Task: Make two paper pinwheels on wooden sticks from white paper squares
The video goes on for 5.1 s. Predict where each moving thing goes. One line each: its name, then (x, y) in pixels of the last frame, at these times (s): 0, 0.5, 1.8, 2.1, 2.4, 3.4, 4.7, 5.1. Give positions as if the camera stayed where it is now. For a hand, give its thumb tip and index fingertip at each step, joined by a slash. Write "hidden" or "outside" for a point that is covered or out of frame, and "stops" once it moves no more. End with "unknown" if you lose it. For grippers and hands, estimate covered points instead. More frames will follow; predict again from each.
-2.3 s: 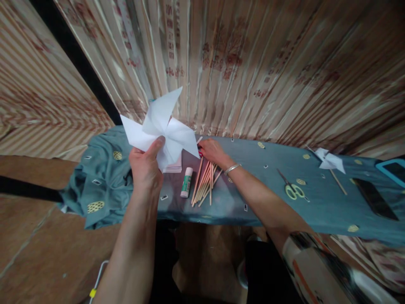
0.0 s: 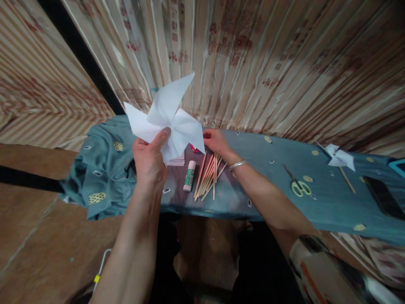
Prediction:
large white paper pinwheel: (168, 127) (204, 140) (269, 167) stops
small metal thumbtack: hidden (244, 173) (269, 171) (267, 170) (268, 170) stops
left hand: (173, 126)/(164, 122) (210, 142)/(202, 138) (276, 171)/(266, 163) (275, 171)/(268, 164) (275, 171)/(267, 164) (276, 173)/(269, 166) (276, 174)/(269, 170) (274, 173)/(269, 171)

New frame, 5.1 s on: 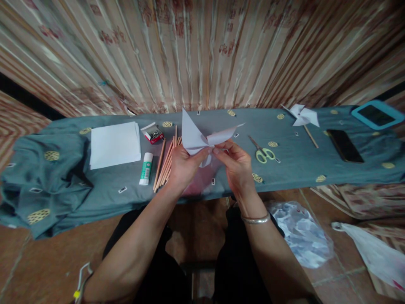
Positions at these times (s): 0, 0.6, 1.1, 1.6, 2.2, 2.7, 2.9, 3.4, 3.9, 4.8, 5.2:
large white paper pinwheel: (208, 144) (211, 148) (213, 153) (211, 155) (210, 157) (211, 156) (210, 156) (211, 155) (213, 157) (235, 169) (242, 168)
small metal thumbtack: (212, 148) (213, 152) (216, 157) (214, 159) (212, 159) (214, 159) (214, 159) (214, 158) (214, 160) hidden hidden
left hand: (212, 149)/(209, 148) (215, 153)/(210, 147) (216, 157)/(211, 151) (216, 158)/(210, 153) (214, 158)/(209, 154) (214, 159)/(207, 155) (212, 158)/(207, 154) (214, 159)/(208, 153) (216, 160)/(208, 152) (185, 153)/(187, 151) (183, 153)/(185, 155)
right hand: (214, 151)/(216, 147) (215, 154)/(228, 129) (216, 158)/(225, 132) (215, 161)/(222, 136) (214, 160)/(221, 137) (214, 161)/(218, 141) (213, 161)/(219, 141) (213, 160)/(218, 141) (214, 161)/(219, 142) (238, 171)/(241, 154) (246, 172)/(248, 155)

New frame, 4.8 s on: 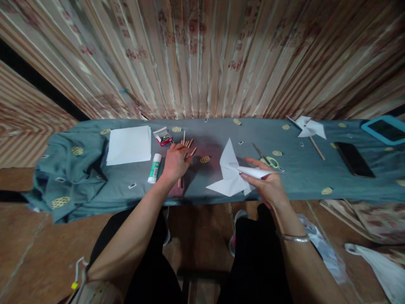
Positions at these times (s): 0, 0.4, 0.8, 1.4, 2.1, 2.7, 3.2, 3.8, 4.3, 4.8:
large white paper pinwheel: (238, 173) (244, 173) (248, 170) (254, 196) (263, 196) (260, 194) (259, 193) (241, 167) (231, 168) (227, 165)
wooden stick: hidden hidden (186, 150) (236, 173) (239, 180) (244, 177) (246, 176) (213, 196) (210, 194) (208, 189)
left hand: (191, 156)/(193, 154) (190, 156)/(191, 157) (193, 143)/(192, 145) (236, 179)/(229, 176) (241, 186)/(236, 189) (244, 185)/(231, 191) (243, 184)/(230, 190) (231, 183)/(226, 182) (227, 180)/(223, 174) (221, 177)/(218, 176)
right hand: (240, 175)/(244, 160) (248, 176)/(251, 161) (250, 173)/(253, 160) (256, 196)/(276, 164) (268, 196)/(291, 162) (264, 193)/(287, 161) (262, 192)/(285, 160) (248, 170)/(248, 161) (236, 168)/(234, 163) (231, 165)/(230, 160)

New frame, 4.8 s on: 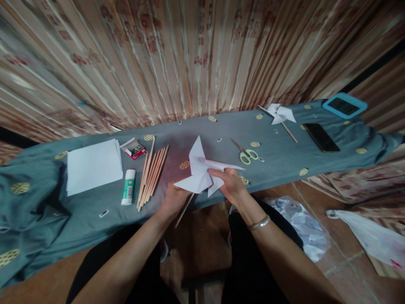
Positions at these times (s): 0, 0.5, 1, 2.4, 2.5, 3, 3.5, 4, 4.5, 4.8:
large white paper pinwheel: (206, 171) (204, 168) (203, 166) (203, 164) (203, 165) (201, 164) stops
left hand: (201, 185)/(199, 184) (200, 182)/(198, 181) (202, 182)/(198, 177) (197, 183)/(197, 193) (197, 183)/(196, 193) (196, 183)/(196, 192) (193, 181)/(193, 193) stops
right hand: (208, 170)/(207, 164) (207, 167)/(208, 164) (205, 167)/(206, 162) (204, 164)/(204, 163) (204, 164)/(203, 161) (201, 163)/(203, 164) (198, 163)/(200, 163) stops

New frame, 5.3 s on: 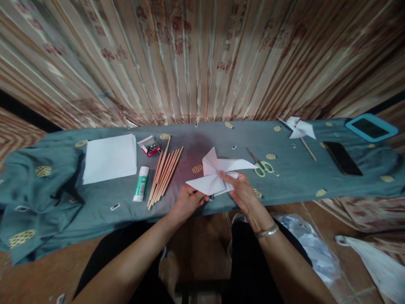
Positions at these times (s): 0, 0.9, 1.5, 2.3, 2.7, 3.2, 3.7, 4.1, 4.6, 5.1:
large white paper pinwheel: (217, 173) (218, 169) (217, 169) (215, 169) (215, 165) (212, 161) (215, 159) (208, 148) (209, 144) (217, 132)
wooden stick: hidden hidden hidden hidden hidden hidden (204, 172) (190, 180) (194, 183) (206, 171)
small metal thumbtack: hidden hidden hidden hidden (216, 165) (214, 161) (213, 155) (212, 150) (212, 142) (219, 130)
left hand: (209, 191)/(206, 200) (215, 186)/(210, 197) (212, 187)/(207, 197) (210, 186)/(206, 197) (210, 182)/(206, 193) (210, 177)/(209, 175) (206, 176)/(207, 171) (201, 170)/(201, 163) (202, 171)/(203, 162) (211, 179)/(207, 172)
right hand: (219, 172)/(219, 173) (219, 169)/(218, 167) (217, 168)/(218, 167) (217, 168)/(217, 167) (219, 167)/(217, 165) (224, 167)/(218, 163) (229, 165)/(218, 163) (210, 178)/(203, 178) (182, 212)/(181, 210) (196, 201)/(194, 206)

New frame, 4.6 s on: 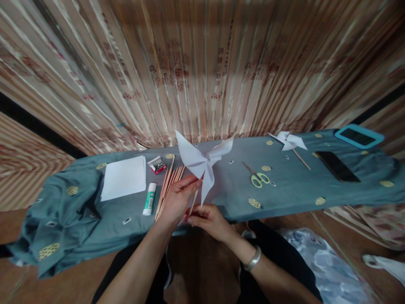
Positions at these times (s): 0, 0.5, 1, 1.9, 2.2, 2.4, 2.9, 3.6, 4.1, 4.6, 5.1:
large white paper pinwheel: (206, 160) (212, 150) (218, 156) (220, 160) (214, 158) (219, 160) (226, 165) (216, 160) (220, 162) (226, 165) (225, 163)
wooden stick: (196, 193) (206, 182) (208, 193) (209, 189) (203, 197) (206, 195) (207, 204) (206, 185) (205, 206) (205, 205) (211, 187)
small metal thumbtack: (208, 159) (214, 149) (221, 155) (221, 159) (214, 155) (220, 159) (226, 163) (224, 162) (222, 161) (227, 164) hidden
left hand: (201, 182)/(203, 175) (209, 189)/(206, 183) (211, 194)/(210, 189) (211, 194)/(211, 190) (207, 191)/(206, 185) (209, 195)/(209, 191) (213, 198)/(213, 194) (208, 191)/(207, 187) (212, 197)/(212, 195) (211, 199)/(212, 197) (210, 196)/(211, 192)
right hand: (186, 220)/(186, 220) (198, 210)/(197, 215) (238, 170)/(238, 163) (222, 184)/(220, 176) (225, 184)/(219, 183) (249, 169)/(250, 163) (245, 172)/(247, 165) (219, 198)/(213, 192) (249, 174)/(251, 163) (243, 177)/(243, 167) (231, 188)/(229, 178)

